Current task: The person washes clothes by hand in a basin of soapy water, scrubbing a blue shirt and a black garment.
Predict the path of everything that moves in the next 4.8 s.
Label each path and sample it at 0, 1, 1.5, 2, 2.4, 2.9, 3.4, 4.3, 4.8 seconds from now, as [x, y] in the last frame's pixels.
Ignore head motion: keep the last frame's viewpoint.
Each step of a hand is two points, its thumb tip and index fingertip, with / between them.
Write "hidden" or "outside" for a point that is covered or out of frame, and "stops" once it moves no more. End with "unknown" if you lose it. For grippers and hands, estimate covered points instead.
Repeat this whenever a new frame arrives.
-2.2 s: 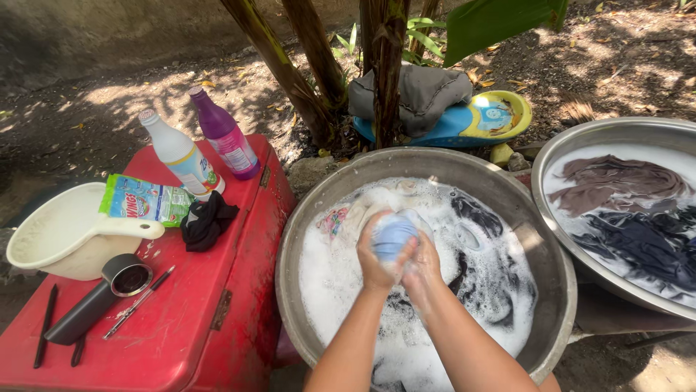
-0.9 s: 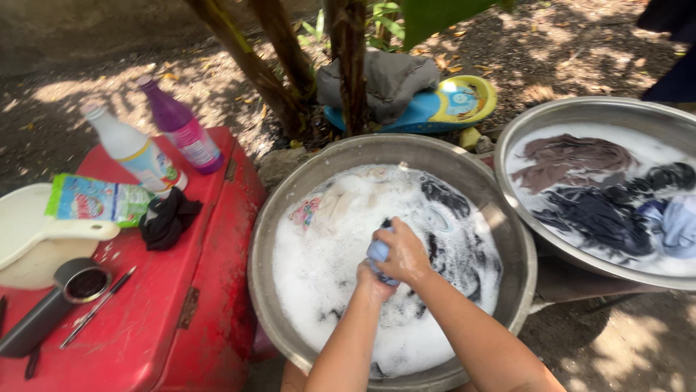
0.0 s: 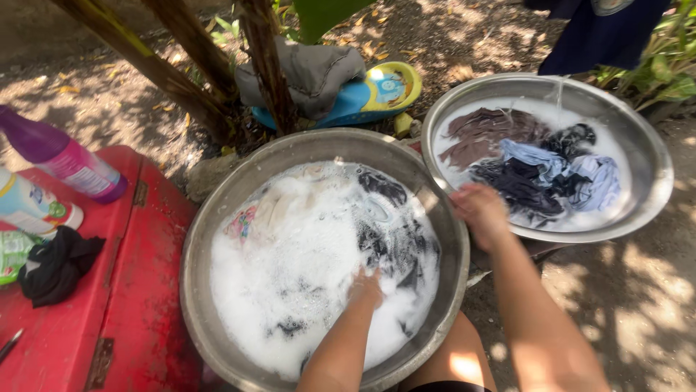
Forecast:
black garment: hidden [310, 219] [312, 239] [316, 236] [318, 208] [303, 201] [301, 199] [314, 215] [295, 217]
left hand: [387, 294]/[374, 264] [284, 204]/[285, 197] [327, 289]/[328, 279] [311, 239]/[322, 238] [296, 154]/[300, 143] [214, 158]/[199, 144] [187, 169]/[160, 141] [267, 158]/[308, 163] [186, 161]/[215, 169]
right hand: [463, 199]/[465, 189] [373, 296]/[374, 283] [383, 282]/[394, 257] [386, 276]/[393, 256] [336, 236]/[339, 212] [362, 171]/[358, 166] [364, 123]/[365, 121] [354, 227]/[343, 199] [377, 172]/[375, 165]

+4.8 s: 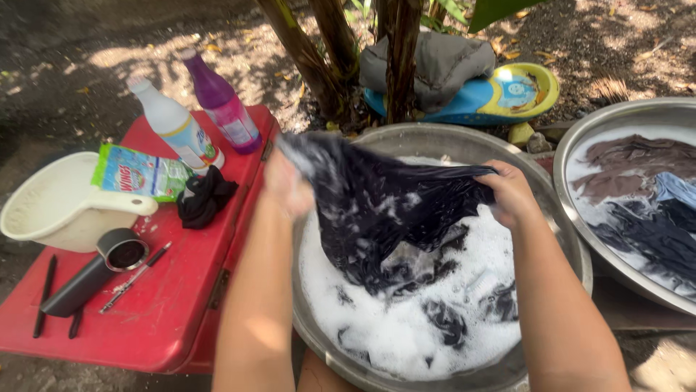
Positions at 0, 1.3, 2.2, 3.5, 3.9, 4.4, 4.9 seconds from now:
black garment: [383, 207] [394, 254] [401, 246] [375, 243] [376, 244] [395, 242] [400, 240]
left hand: [303, 135]/[328, 147] [380, 225]/[391, 233] [391, 233]/[398, 237] [361, 230]/[370, 239] [347, 225]/[364, 228] [377, 230]/[393, 232] [377, 241]/[381, 247]
right hand: [473, 179]/[471, 171] [385, 230]/[393, 239] [375, 235]/[389, 233] [400, 244]/[414, 230] [402, 248]/[394, 237] [361, 257]/[368, 253] [425, 274]/[421, 233]

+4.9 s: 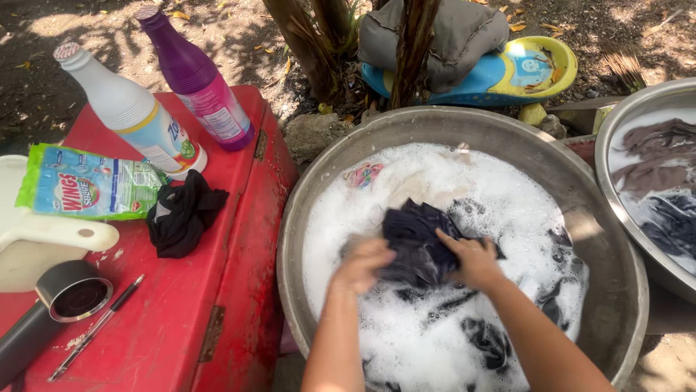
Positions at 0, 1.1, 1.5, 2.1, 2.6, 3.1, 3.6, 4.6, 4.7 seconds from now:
black garment: [420, 245] [411, 228] [402, 241] [427, 270] [430, 253] [419, 273] [421, 247] [426, 273] [431, 276]
left hand: [394, 249]/[397, 253] [380, 219]/[390, 224] [329, 224]/[345, 212] [394, 232]/[419, 235] [420, 233]/[425, 237] [403, 244]/[418, 248] [370, 219]/[396, 223] [416, 243]/[425, 248] [425, 244]/[430, 251]
right hand: [449, 285]/[442, 236] [457, 236]/[469, 203] [442, 245]/[437, 221] [403, 243]/[412, 245] [447, 260]/[430, 221] [397, 237]/[409, 248] [464, 211]/[476, 190] [414, 246]/[422, 242] [436, 240]/[441, 222]

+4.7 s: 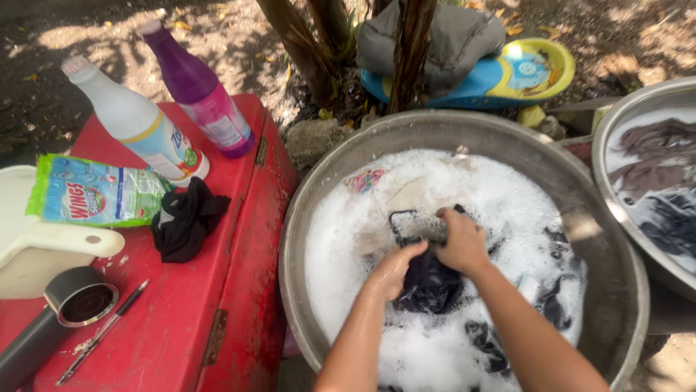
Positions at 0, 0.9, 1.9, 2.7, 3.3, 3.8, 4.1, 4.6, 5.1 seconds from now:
black garment: [428, 278] [463, 230] [451, 200] [461, 255] [443, 262] [446, 258] [441, 254] [437, 271] [486, 249]
left hand: [422, 246]/[428, 253] [404, 185]/[391, 171] [477, 223]/[443, 204] [491, 301]/[441, 244] [466, 253]/[443, 235] [464, 242]/[440, 239] [435, 229]/[438, 232] [430, 233]/[449, 247] [446, 221]/[453, 225]
right hand: [434, 241]/[438, 224] [521, 201]/[525, 177] [442, 166]/[446, 182] [465, 233]/[449, 234] [474, 239]/[435, 245] [475, 245]/[446, 243] [456, 244]/[460, 253] [435, 285]/[455, 286] [516, 226]/[516, 228]

